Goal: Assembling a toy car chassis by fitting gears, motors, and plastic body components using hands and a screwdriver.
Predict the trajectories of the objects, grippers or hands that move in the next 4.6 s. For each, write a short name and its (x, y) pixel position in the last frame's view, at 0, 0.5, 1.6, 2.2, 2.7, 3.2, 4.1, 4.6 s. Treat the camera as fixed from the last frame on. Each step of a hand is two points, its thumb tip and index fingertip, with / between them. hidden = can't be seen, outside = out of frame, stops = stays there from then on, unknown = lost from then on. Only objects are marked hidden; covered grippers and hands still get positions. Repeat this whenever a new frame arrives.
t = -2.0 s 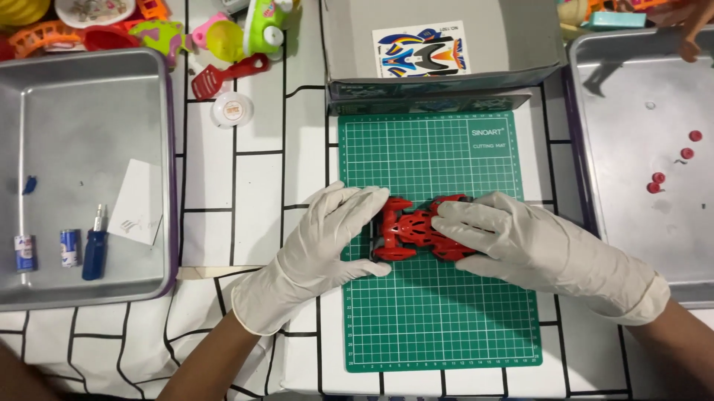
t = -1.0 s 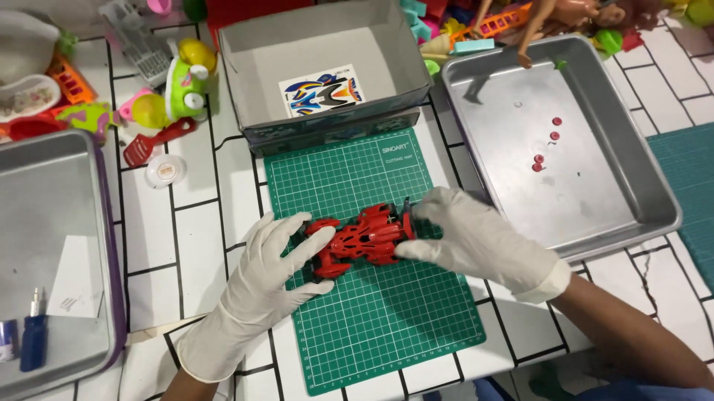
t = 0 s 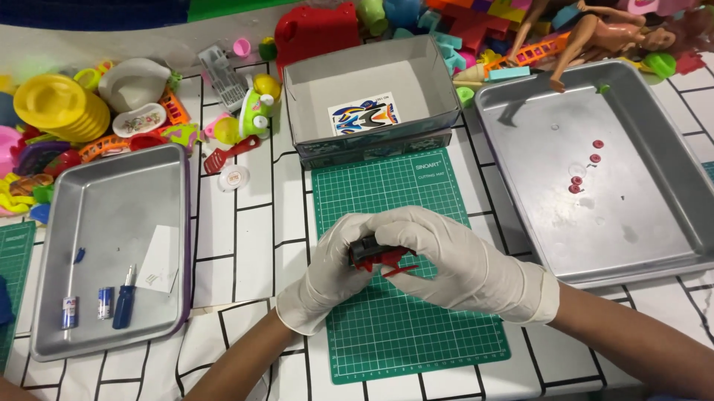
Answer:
red toy car with black chassis: (379, 254) (371, 254) (331, 215) (305, 226) (298, 207) (302, 210) (320, 223) (355, 239)
small red guide roller: (598, 144) (598, 144) (598, 144) (598, 144) (598, 144) (604, 157) (607, 155) hidden
left hand: (390, 250)/(385, 224) (387, 260)/(386, 232) (324, 203)/(340, 190) (288, 207)/(318, 209) (287, 212)/(319, 211) (290, 211)/(320, 211) (307, 204)/(336, 196) (368, 213)/(359, 215)
right hand: (374, 265)/(365, 235) (372, 266)/(355, 235) (692, 85)/(668, 93) (646, 150)/(624, 158) (639, 145)/(629, 134) (618, 157)/(611, 145) (620, 162)/(604, 153) (614, 159)/(612, 144)

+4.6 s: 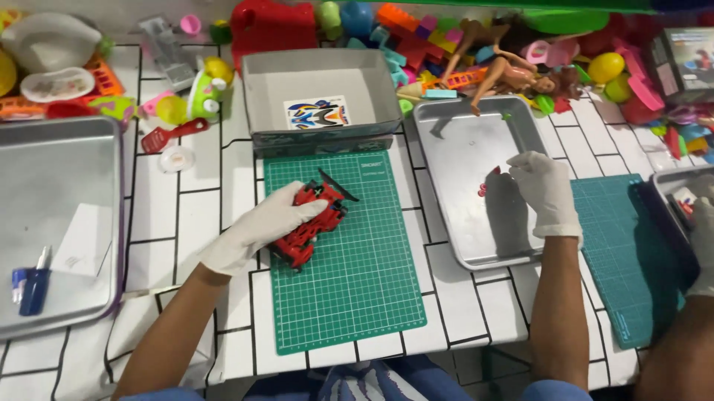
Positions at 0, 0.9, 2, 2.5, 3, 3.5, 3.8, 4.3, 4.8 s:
red toy car with black chassis: (309, 223) (311, 229) (308, 235) (307, 234) (320, 225) (324, 234) stops
small red guide roller: hidden hidden hidden hidden (520, 165) (375, 241) (369, 248) (368, 250) (361, 256)
left hand: (323, 200)/(313, 202) (332, 226)/(301, 191) (326, 213)/(314, 208) (302, 196)/(308, 197) (340, 253)/(326, 193) (340, 263)/(336, 201) stops
right hand: (511, 171)/(511, 160) (520, 178)/(512, 171) (519, 179)/(515, 177) (522, 181)/(517, 177) (523, 172)/(517, 161) (373, 255)/(367, 242) (368, 260)/(363, 247) (367, 263)/(365, 247) (439, 225)/(448, 219)

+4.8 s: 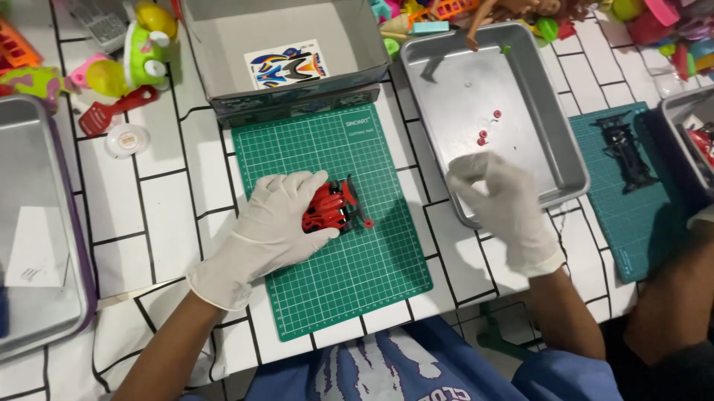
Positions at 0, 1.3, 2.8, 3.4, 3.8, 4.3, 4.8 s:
small red guide roller: (483, 134) (365, 194) hidden (365, 192) stops
left hand: (335, 238)/(323, 174) (336, 257)/(339, 186) stops
right hand: (441, 183)/(450, 176) (370, 197)/(360, 183) stops

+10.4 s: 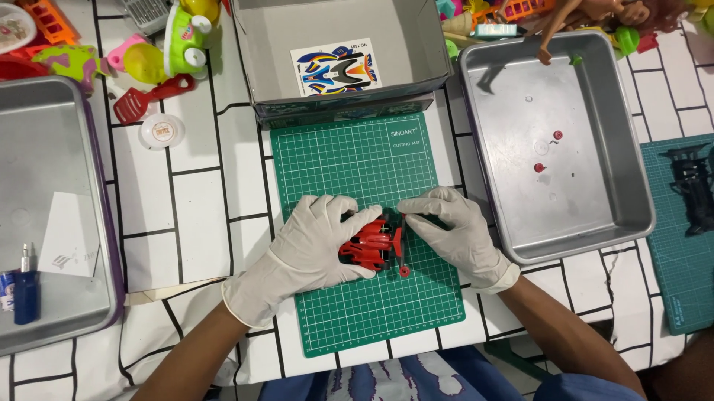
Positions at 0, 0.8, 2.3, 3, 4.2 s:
red toy car with black chassis: (357, 244) (361, 248) (394, 251) (394, 251) (398, 241)
small red guide roller: (404, 216) (433, 249) (433, 249) hidden hidden
small red guide roller: (539, 167) (539, 167) hidden (348, 207) (348, 214)
left hand: (368, 279)/(379, 208) (369, 283)/(378, 208) (354, 297)/(333, 213) (360, 284)/(328, 198) (360, 266)/(349, 267)
right hand: (406, 216)/(400, 199) (461, 226)/(466, 191) (475, 168)/(480, 149) (349, 214)/(333, 197) (352, 213)/(333, 209)

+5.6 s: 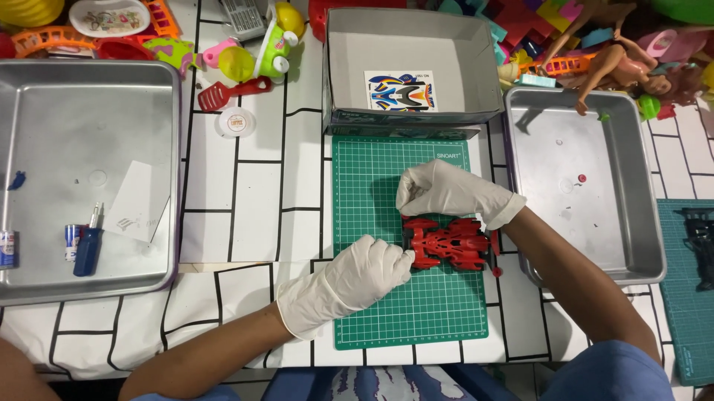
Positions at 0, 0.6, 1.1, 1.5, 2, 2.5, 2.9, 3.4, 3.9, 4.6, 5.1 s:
right hand: (399, 214)/(398, 206) (397, 214)/(398, 205) (398, 216)/(395, 206) (401, 219)/(390, 212) (404, 217)/(394, 213) (405, 203)/(394, 201) (404, 212)/(388, 195) (411, 210)/(383, 187) (409, 212)/(388, 183) (407, 220)/(385, 191) (406, 218)/(390, 195)

